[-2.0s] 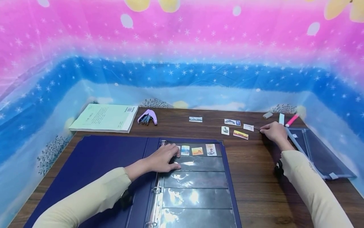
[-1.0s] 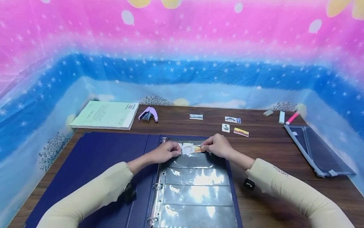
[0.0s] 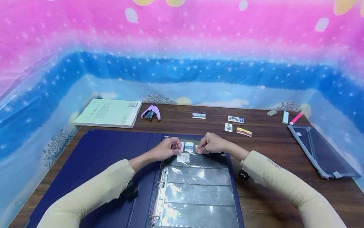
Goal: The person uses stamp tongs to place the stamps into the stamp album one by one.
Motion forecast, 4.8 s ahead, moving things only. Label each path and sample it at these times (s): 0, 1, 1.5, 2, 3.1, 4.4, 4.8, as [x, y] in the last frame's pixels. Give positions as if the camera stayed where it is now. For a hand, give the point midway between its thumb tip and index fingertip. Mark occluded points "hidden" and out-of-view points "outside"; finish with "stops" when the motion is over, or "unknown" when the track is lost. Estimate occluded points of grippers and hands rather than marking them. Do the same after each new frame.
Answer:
metal stamp tongs: [195, 152] [190, 154] [215, 131] [241, 126] [235, 122] [203, 150] [203, 153]
white stamp with dark portrait: [229, 127] [229, 127] [229, 127] [229, 127] [225, 123] [193, 155] [193, 159]
right hand: [194, 150] [189, 151] [212, 130] [237, 125] [230, 122] [200, 149] [201, 151]

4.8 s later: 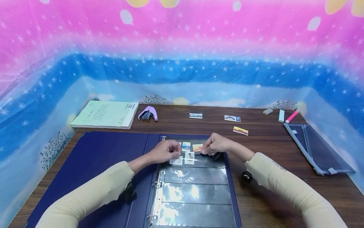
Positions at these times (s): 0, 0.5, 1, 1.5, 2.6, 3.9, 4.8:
metal stamp tongs: [200, 153] [199, 153] [198, 154] [201, 145] [251, 128] [256, 133] [250, 136]
left hand: [176, 153] [177, 152] [177, 153] [177, 153] [186, 154] stops
right hand: [198, 150] [197, 150] [195, 151] [199, 142] [245, 128] [252, 131] [246, 135]

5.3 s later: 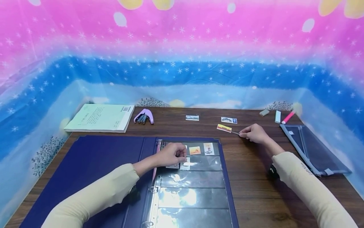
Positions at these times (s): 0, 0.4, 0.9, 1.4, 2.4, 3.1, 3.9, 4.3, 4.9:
metal stamp tongs: [238, 134] [237, 133] [231, 124] [228, 125] [207, 138] [206, 151] [206, 157] [206, 157] [210, 156]
wide yellow and red stamp: [224, 128] [223, 128] [223, 128] [223, 129] [202, 143] [202, 157] [204, 163] stops
right hand: [234, 133] [233, 131] [227, 123] [224, 125] [204, 136] [202, 149] [203, 154] [203, 154] [207, 153]

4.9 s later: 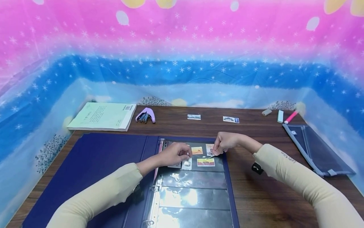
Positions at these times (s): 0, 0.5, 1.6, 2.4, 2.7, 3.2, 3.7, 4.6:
metal stamp tongs: [212, 156] [212, 156] [208, 117] [205, 117] [206, 117] [199, 119] [201, 151] [197, 166]
wide gray-blue landscape stamp: [194, 117] [194, 117] [194, 117] [194, 117] [194, 116] [185, 121] [186, 156] [182, 172]
left hand: [187, 156] [187, 155] [176, 173] [175, 171] [175, 170] [174, 171] [173, 166] [173, 164]
right hand: [209, 152] [210, 152] [205, 116] [202, 116] [203, 116] [197, 120] [199, 150] [195, 162]

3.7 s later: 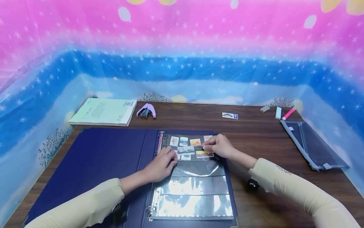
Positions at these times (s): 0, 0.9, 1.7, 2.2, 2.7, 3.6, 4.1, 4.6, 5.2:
metal stamp tongs: [201, 146] [197, 160] [194, 162] [193, 162] [196, 156] [242, 119] [241, 118] [235, 115] [216, 148]
wide gray-blue landscape stamp: [186, 150] [182, 165] [180, 168] [180, 170] [181, 169] [181, 169] [181, 169] [181, 169] hidden
wide white and dark blue stamp: [230, 115] [230, 115] [230, 115] [230, 115] [230, 115] [230, 115] [229, 115] [222, 114] [202, 151]
left hand: [174, 160] [174, 158] [174, 158] [174, 159] [175, 160] [174, 161] [175, 161] [177, 162] [185, 161]
right hand: [199, 145] [194, 156] [192, 158] [191, 158] [194, 152] [239, 117] [238, 117] [231, 115] [214, 147]

